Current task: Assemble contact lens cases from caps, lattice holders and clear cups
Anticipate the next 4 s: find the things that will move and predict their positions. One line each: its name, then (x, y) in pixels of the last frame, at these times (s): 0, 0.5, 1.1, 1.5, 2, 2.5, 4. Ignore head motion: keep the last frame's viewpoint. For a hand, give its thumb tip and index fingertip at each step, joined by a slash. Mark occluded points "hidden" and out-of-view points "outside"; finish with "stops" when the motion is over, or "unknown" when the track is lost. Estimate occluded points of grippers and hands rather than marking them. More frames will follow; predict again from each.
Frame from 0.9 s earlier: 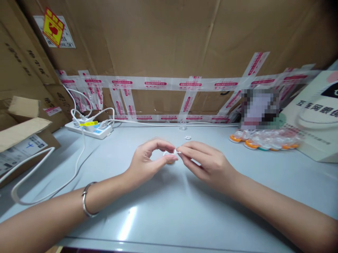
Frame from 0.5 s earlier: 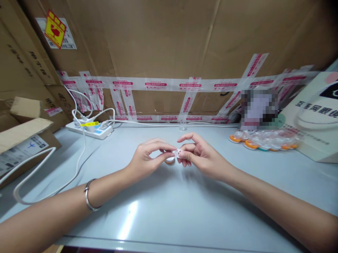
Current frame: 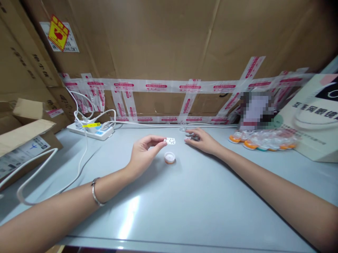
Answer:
white lattice lens holder: (171, 141) (172, 145) (173, 145) (174, 146) stops
white lattice lens holder: (189, 136) (189, 142) (192, 143) (180, 141) (180, 144) (183, 144) (177, 148)
left hand: (167, 143)/(165, 141) (168, 146)/(168, 144) (168, 146)/(167, 145) (173, 149)/(170, 148) (174, 150)/(171, 150) (173, 151)/(170, 153) (171, 150)/(169, 150)
right hand: (187, 139)/(186, 134) (187, 138)/(187, 141) (190, 144)/(189, 142) (177, 146)/(176, 140) (175, 150)/(174, 143) (175, 150)/(174, 141) (181, 153)/(172, 147)

